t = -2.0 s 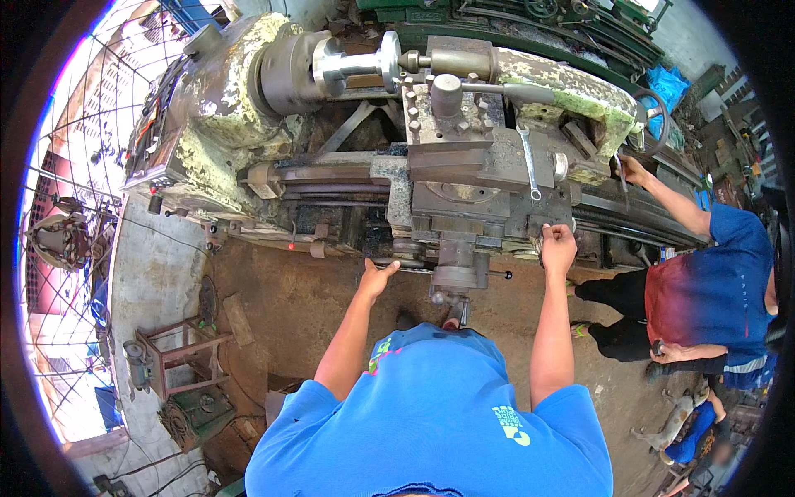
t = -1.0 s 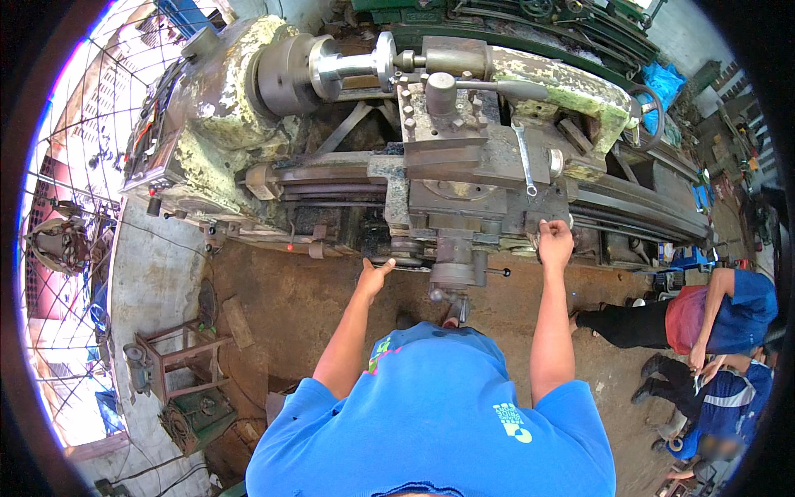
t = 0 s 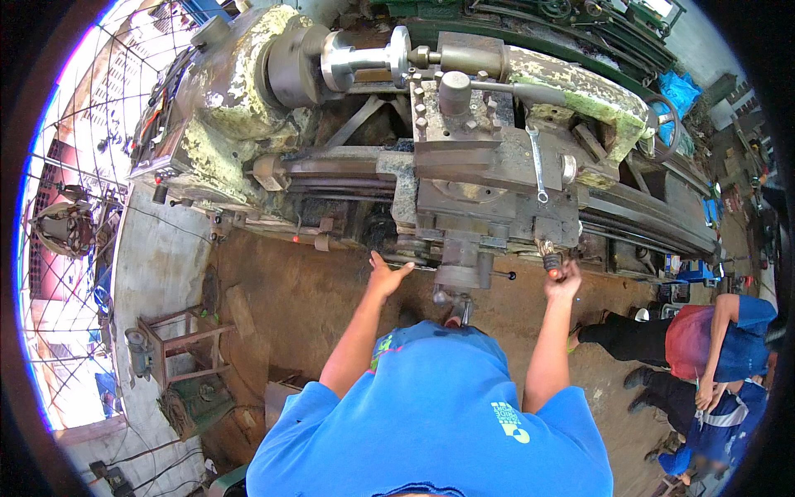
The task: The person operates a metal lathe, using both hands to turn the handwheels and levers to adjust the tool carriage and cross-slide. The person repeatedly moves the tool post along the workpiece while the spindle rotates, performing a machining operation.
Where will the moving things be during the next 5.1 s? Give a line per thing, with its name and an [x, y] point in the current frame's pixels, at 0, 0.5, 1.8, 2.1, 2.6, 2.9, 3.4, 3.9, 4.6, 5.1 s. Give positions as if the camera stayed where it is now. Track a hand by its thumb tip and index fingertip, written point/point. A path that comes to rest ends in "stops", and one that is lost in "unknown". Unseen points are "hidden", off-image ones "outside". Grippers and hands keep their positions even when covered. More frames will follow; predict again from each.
ribbed feed lever with orange tip: [553, 265] [546, 262] [546, 262] [546, 262] [554, 246] stops
left hand: [411, 265]/[371, 253] [351, 282]/[337, 273] [393, 250]/[393, 257] [393, 249]/[379, 257] [393, 250]/[387, 254] [396, 250]/[382, 254] [394, 249]/[382, 254] [392, 249]/[384, 253] [392, 249]/[385, 254] [391, 250]/[391, 256]
right hand: [573, 260]/[569, 264] [513, 273]/[506, 276] [540, 277]/[536, 278] [580, 255]/[580, 256] [556, 236]/[557, 239] stops

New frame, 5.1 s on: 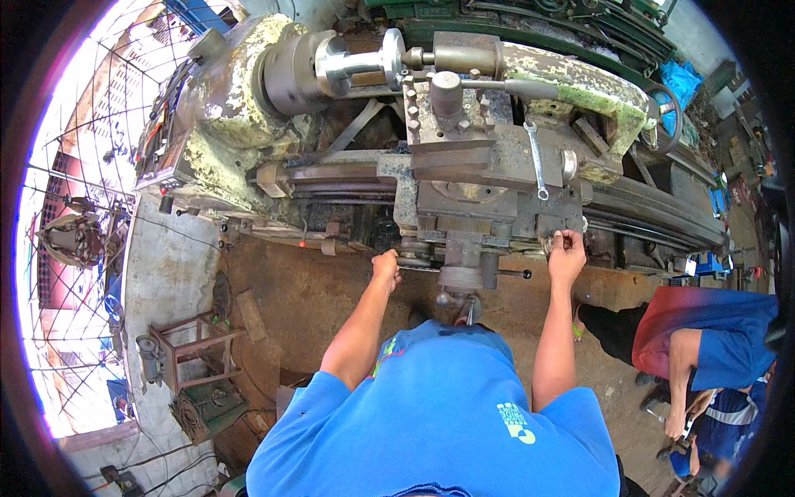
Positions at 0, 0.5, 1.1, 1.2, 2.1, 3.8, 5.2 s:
metal carriage handwheel: [409, 266] [409, 267] [411, 265] [411, 264] [420, 267] [434, 271] [408, 267]
ribbed feed lever with orange tip: [563, 242] [564, 242] [557, 263] [557, 263] [557, 263] [557, 263] [548, 239]
left hand: [395, 252]/[396, 258] [396, 252]/[396, 260] [386, 253]/[388, 260] [386, 253]/[389, 259] [399, 254]/[399, 258] [424, 254]/[389, 266] [398, 249]/[387, 255]
right hand: [560, 233]/[562, 235] [560, 233]/[563, 235] [517, 259]/[524, 254] [479, 268]/[493, 258] [450, 280]/[489, 257] [532, 275]/[536, 276] [544, 227]/[550, 230]

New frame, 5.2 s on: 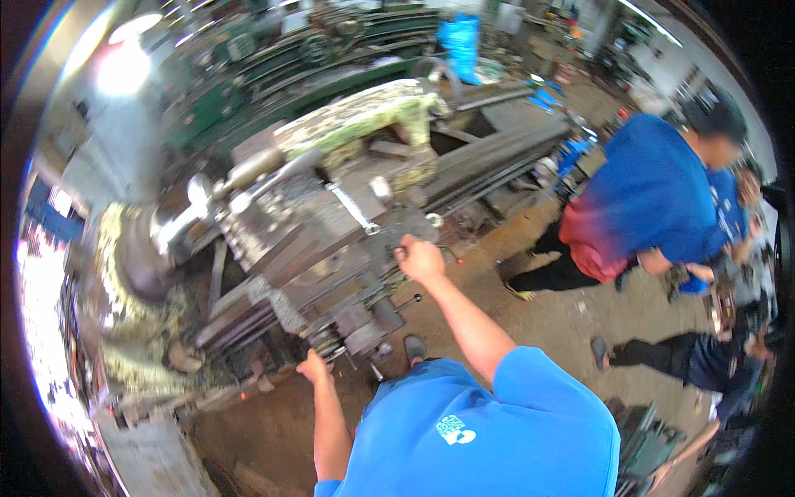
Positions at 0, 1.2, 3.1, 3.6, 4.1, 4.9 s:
ribbed feed lever with orange tip: [409, 256] [409, 252] [430, 266] [430, 266] [430, 266] [422, 245]
lathe carriage with tool post: [317, 261] [321, 252] [324, 253] [324, 253] [324, 253] [334, 250]

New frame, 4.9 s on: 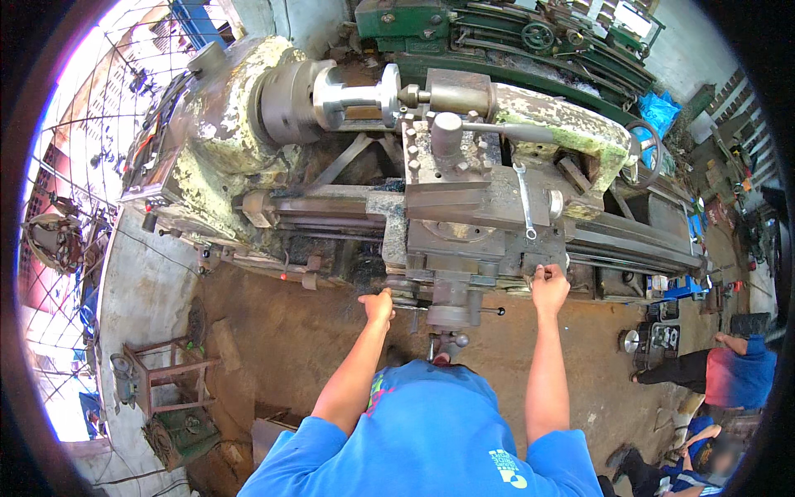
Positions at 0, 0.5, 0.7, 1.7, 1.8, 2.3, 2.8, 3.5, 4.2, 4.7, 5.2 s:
left hand: [387, 288]/[361, 301] [386, 290]/[361, 299] [385, 290]/[359, 299] [387, 288]/[363, 298] [404, 293]/[360, 295] [410, 300]/[362, 293] [409, 300]/[361, 292] [407, 300]/[360, 294] [405, 300]/[359, 293] stops

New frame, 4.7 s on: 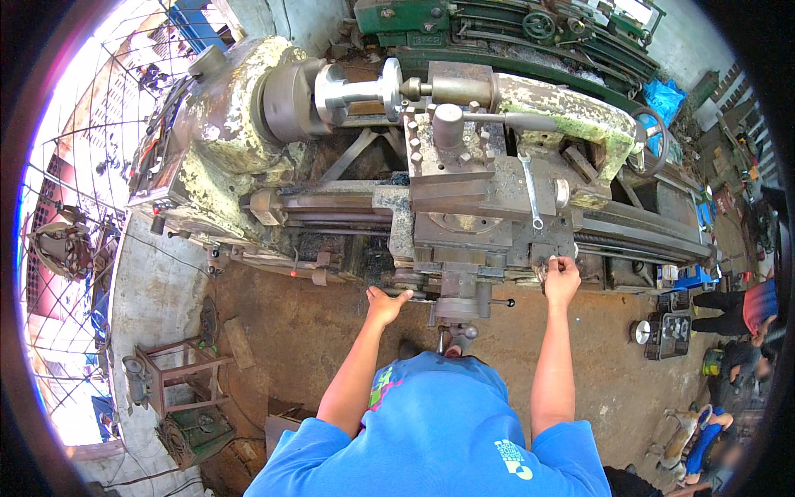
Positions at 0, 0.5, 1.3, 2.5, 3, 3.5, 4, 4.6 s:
ribbed feed lever with orange tip: [559, 267] [560, 267] [559, 267] [559, 267] [559, 267] [559, 267] [546, 286] [545, 290]
right hand: [554, 257]/[556, 262] [554, 258]/[556, 263] [555, 258]/[555, 263] [555, 257]/[555, 262] [556, 257]/[555, 262] [555, 258]/[555, 261] [567, 271]/[564, 274] [496, 303]/[492, 306]

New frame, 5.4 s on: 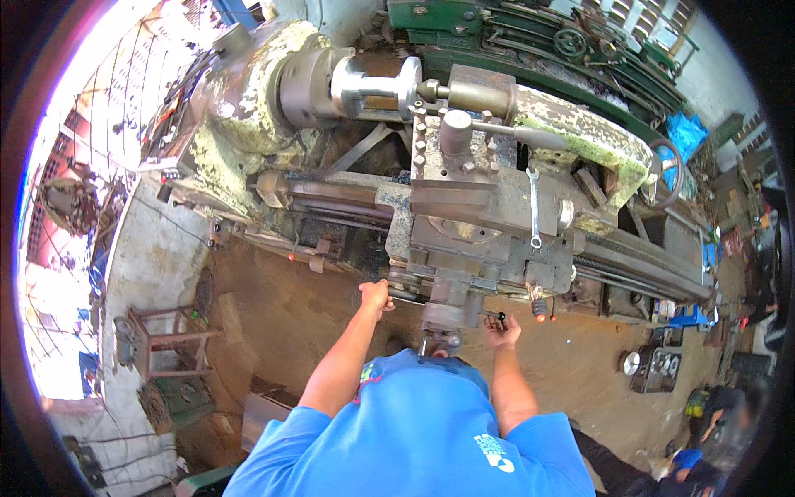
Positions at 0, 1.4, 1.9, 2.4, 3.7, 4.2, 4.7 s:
ribbed feed lever with orange tip: [539, 307] [553, 290] [551, 290] [552, 289] [541, 308] stops
right hand: [511, 316]/[504, 317] [548, 281]/[550, 283] [547, 281]/[550, 281] [547, 281]/[551, 281] [436, 319]/[466, 305] [451, 322]/[458, 305] [465, 325]/[451, 311]

